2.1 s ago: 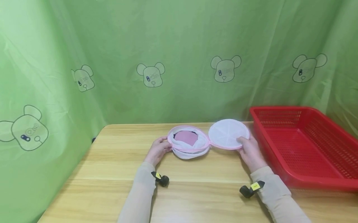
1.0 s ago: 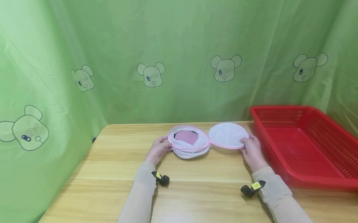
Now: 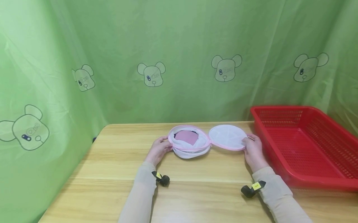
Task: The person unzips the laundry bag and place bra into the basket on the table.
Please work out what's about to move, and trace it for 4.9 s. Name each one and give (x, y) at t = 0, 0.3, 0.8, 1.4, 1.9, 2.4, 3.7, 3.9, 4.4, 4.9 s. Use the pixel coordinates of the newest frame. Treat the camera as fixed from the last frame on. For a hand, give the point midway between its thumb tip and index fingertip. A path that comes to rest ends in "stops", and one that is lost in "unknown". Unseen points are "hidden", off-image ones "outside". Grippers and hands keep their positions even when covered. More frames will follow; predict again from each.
white mesh laundry bag with pink trim: (201, 142) (201, 142) (201, 142) (202, 142) (202, 142) (202, 142) (196, 146) (195, 147) (193, 150) (193, 153)
right hand: (252, 136) (252, 136) (252, 135) (253, 135) (250, 131) (245, 126) (201, 125) (198, 129) (195, 135) (195, 138)

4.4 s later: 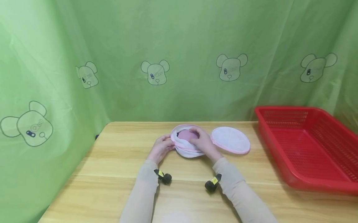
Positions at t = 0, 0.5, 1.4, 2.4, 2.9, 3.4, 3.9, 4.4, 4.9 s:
white mesh laundry bag with pink trim: (196, 149) (196, 153) (195, 153) (196, 148) (198, 146) (199, 145) (200, 143) (201, 143) (204, 142)
folded pink bra with black straps: (188, 136) (188, 137) (188, 138) (190, 135) (192, 130) (194, 127) (196, 124) (198, 122) (202, 121)
right hand: (198, 134) (198, 137) (198, 139) (202, 136) (203, 133) (204, 129) (206, 125) (208, 123) (213, 121)

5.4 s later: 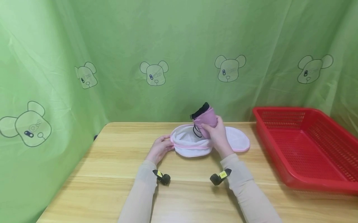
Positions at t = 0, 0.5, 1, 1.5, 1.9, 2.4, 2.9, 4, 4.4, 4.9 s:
folded pink bra with black straps: (204, 120) (203, 117) (204, 114) (207, 111) (210, 110) (214, 107) (220, 104) (238, 99) (246, 98) (255, 98)
right hand: (215, 120) (214, 117) (214, 114) (218, 111) (221, 110) (226, 108) (231, 104) (250, 99) (258, 98) (266, 97)

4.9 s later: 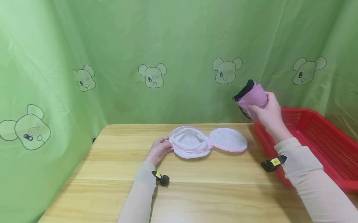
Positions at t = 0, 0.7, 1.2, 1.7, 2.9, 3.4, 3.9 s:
folded pink bra with black straps: (252, 99) (260, 99) (268, 101) (275, 102) (290, 106) (291, 109) (292, 112)
right hand: (263, 99) (271, 99) (276, 101) (280, 102) (294, 106) unknown

